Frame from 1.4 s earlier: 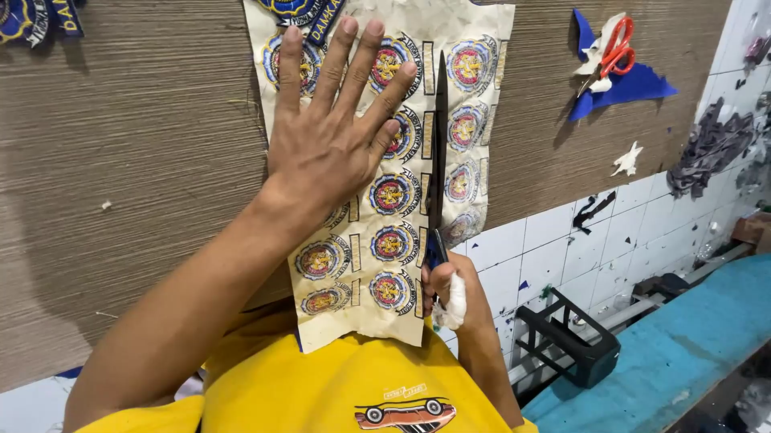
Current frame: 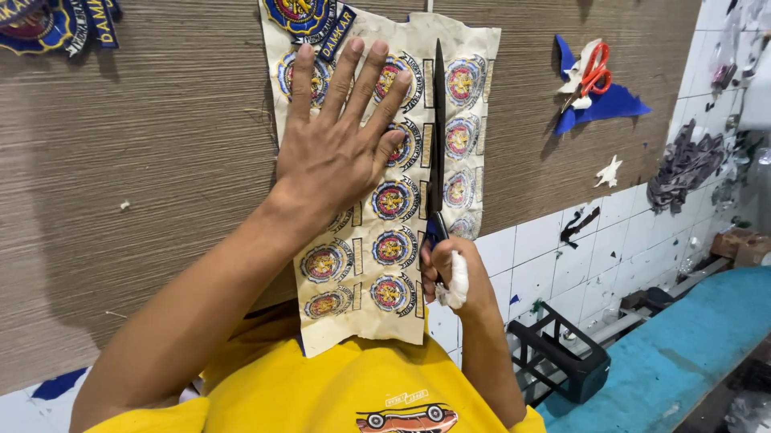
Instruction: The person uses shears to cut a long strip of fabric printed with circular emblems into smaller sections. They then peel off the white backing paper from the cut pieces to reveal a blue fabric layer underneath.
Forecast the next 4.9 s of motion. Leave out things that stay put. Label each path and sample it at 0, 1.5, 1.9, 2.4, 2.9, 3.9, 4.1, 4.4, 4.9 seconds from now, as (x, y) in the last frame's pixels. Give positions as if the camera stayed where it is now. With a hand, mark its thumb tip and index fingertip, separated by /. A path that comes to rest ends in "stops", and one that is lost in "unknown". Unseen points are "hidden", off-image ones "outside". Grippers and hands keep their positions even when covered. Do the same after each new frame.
large black shears with wrapped handles: (436, 202) (439, 179) (438, 175) (435, 170) (471, 124) (612, 46) (617, 44) (633, 46) (591, 28)
emblem fabric sheet with white backing: (358, 186) (358, 211) (355, 212) (350, 212) (277, 196) (324, 183) (324, 183) (324, 183) (323, 198)
fabric strip with faint emblems: (463, 142) (463, 142) (463, 142) (463, 142) (508, 151) (521, 99) stops
left hand: (404, 134)/(411, 72) (396, 138)/(400, 80) (396, 139)/(401, 81) (392, 139)/(398, 80) (320, 102)/(329, 26) (546, 70)/(552, 15) outside (530, 2)/outside (329, 204)/(325, 142)
right hand: (434, 254)/(430, 265) (463, 203)/(425, 238) (460, 193)/(423, 231) (448, 189)/(425, 232) (471, 157)/(475, 184) (609, 125)/(541, 123) (617, 128)/(548, 129) (628, 121)/(555, 124) (596, 80)/(533, 94)

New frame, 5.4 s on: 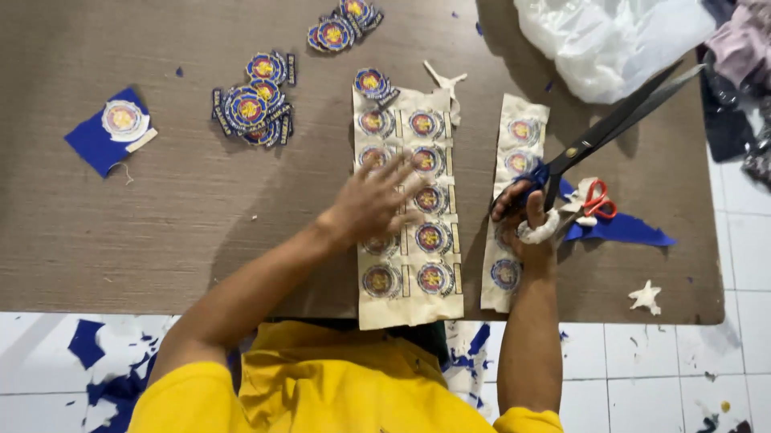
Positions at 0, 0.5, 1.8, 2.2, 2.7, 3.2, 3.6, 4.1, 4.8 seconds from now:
large black shears with wrapped handles: (571, 154) (552, 155) (440, 378) (431, 358) (426, 343) (423, 336) (421, 338) (418, 330) (416, 328)
emblem fabric sheet with white backing: (406, 204) (408, 200) (410, 160) (407, 170) (405, 176) (406, 191) (403, 195) stops
blue embroidered DAMKAR patch: (373, 85) (302, 69) hidden hidden hidden hidden hidden hidden hidden
left hand: (427, 220)/(431, 178) (390, 127)/(364, 76) (403, 237)/(400, 239) (404, 233)/(399, 233) (400, 248)/(405, 243) (404, 258)/(409, 258) (400, 256)/(407, 259) (403, 262)/(404, 263) (398, 267)/(400, 267)
right hand: (541, 195)/(517, 191) (525, 191)/(506, 195) (456, 425)/(417, 419) (442, 399)/(417, 413) (443, 389)/(411, 404) (423, 374)/(416, 399) (417, 375)/(417, 406) (423, 366)/(409, 393) (415, 363)/(413, 393)

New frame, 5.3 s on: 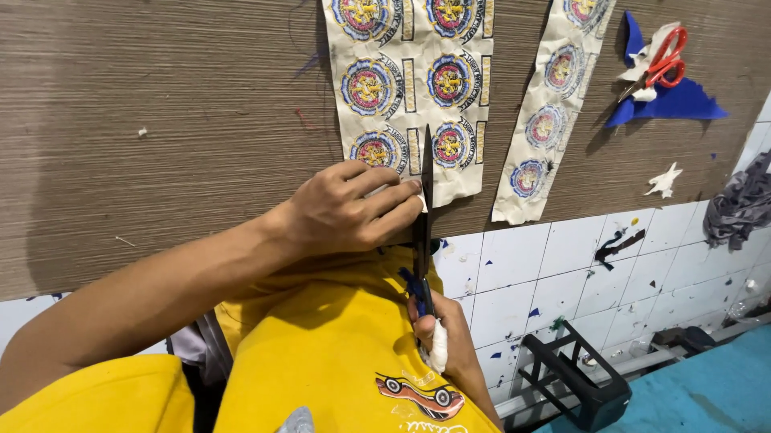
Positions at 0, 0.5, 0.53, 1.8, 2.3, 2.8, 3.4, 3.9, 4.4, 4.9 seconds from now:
large black shears with wrapped handles: (423, 260) (422, 256) (422, 256) (425, 263) (428, 260) (428, 261) (429, 256) (430, 252) (433, 247) (433, 245)
emblem fabric sheet with white backing: (407, 84) (404, 84) (405, 84) (416, 86) (421, 111) (419, 116) (416, 117) (405, 135) (401, 137) (394, 138)
left hand: (410, 204)/(412, 202) (410, 200)/(410, 199) (410, 201)/(411, 199) (429, 246)/(426, 244) (437, 276)/(430, 264) (432, 269)/(428, 266) (433, 283)/(429, 282) (440, 318)/(433, 298) (438, 330)/(440, 299) (438, 316)/(439, 300)
right hand: (430, 323)/(415, 324) (429, 320)/(418, 324) (428, 319)/(417, 325) (439, 332)/(424, 332) (440, 331)/(422, 330) (436, 324)/(422, 328) (444, 329)/(424, 326) (439, 318)/(414, 312) (431, 305)/(424, 320) (422, 302)/(424, 318)

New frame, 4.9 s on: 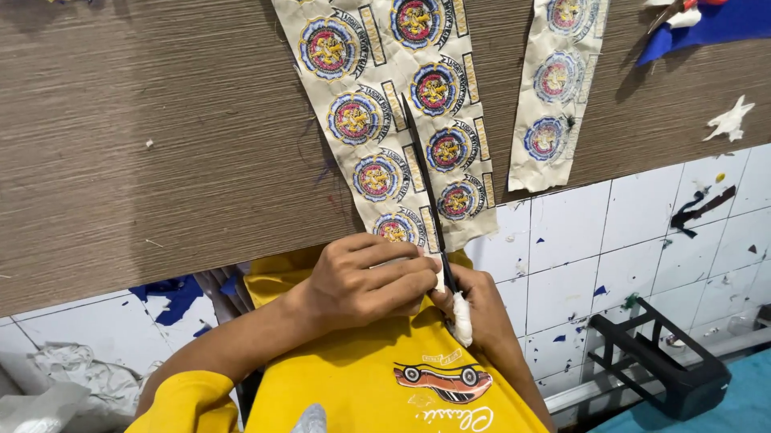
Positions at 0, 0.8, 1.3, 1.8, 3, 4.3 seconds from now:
large black shears with wrapped handles: (436, 224) (428, 239) (422, 223) (419, 221) (408, 214) (396, 199)
emblem fabric sheet with white backing: (367, 118) (355, 144) (343, 144) (338, 146) (346, 157) (351, 168)
left hand: (431, 296)/(436, 279) (386, 185)/(366, 109) (365, 171)/(354, 108) (353, 170)/(348, 109) (361, 189)/(357, 129) (368, 201)/(363, 147)
right hand: (426, 283)/(435, 300) (437, 306)/(408, 288) (424, 294)/(402, 269) (409, 288)/(402, 280) (394, 274)/(389, 260) (388, 263)/(376, 238)

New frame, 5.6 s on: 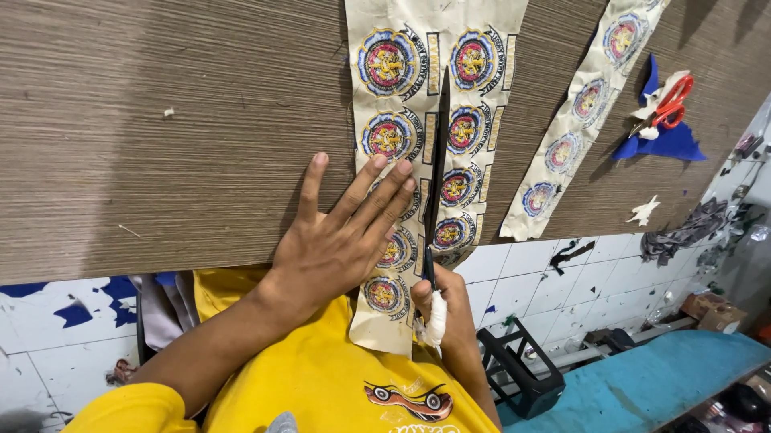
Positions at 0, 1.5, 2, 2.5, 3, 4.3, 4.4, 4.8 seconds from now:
large black shears with wrapped handles: (431, 224) (433, 200) (434, 180) (435, 165) (440, 161) (717, 52) (740, 61) (692, 12)
emblem fabric sheet with white backing: (390, 190) (388, 185) (386, 184) (384, 183) (385, 183) (415, 114) (433, 110) (449, 76)
fabric strip with bold emblems: (469, 132) (469, 132) (469, 132) (469, 132) (469, 132) (579, 87) (628, 91) (628, 91)
left hand: (396, 227)/(418, 178) (407, 129)/(421, 50) (403, 126)/(422, 50) (401, 131)/(421, 53) (403, 136)/(421, 52) (435, 170)/(441, 92) (420, 172)/(461, 102) (448, 138)/(476, 84)
right hand: (419, 284)/(389, 270) (435, 264)/(425, 277) (425, 240)/(422, 263) (424, 220)/(427, 252) (429, 223)/(428, 238) (580, 120)/(577, 94) (607, 107)/(618, 77) (620, 99)/(651, 82)

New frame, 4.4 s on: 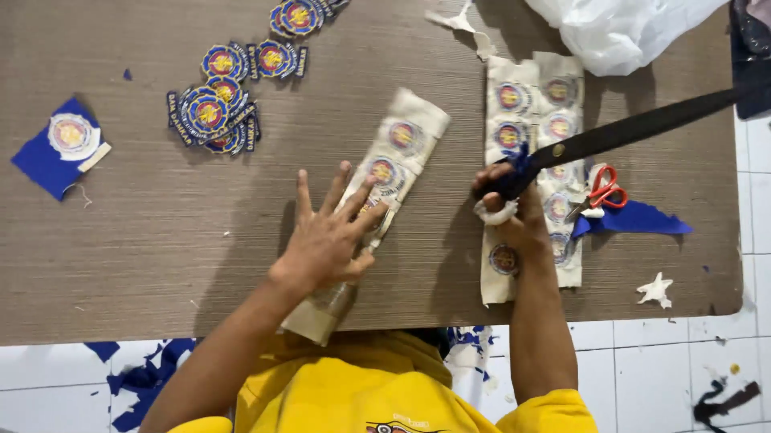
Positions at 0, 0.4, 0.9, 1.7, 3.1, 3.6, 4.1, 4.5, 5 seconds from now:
large black shears with wrapped handles: (558, 150) (522, 133) (507, 149) (506, 160) (496, 167) stops
emblem fabric sheet with white backing: (367, 214) (365, 193) (368, 186) (394, 179) (375, 171) (409, 167) (419, 169) (424, 173) (414, 179)
torn piece of backing paper: hidden hidden hidden hidden hidden hidden (382, 238) (601, 242) (467, 263)
left hand: (368, 255)/(386, 207) (377, 229)/(385, 195) (357, 203)/(357, 160) (339, 226)/(329, 189) (353, 227)/(366, 211) (369, 246)/(380, 203) (371, 239)/(357, 250) (362, 235)/(357, 246) (360, 248)/(378, 222)
right hand: (488, 195)/(493, 176) (508, 190)/(520, 175) (502, 203)/(524, 183) (509, 220)/(529, 196) (354, 283)/(380, 250) (363, 250)/(362, 247) (363, 233)/(391, 228) (603, 238)/(598, 245) (377, 240)/(401, 220)

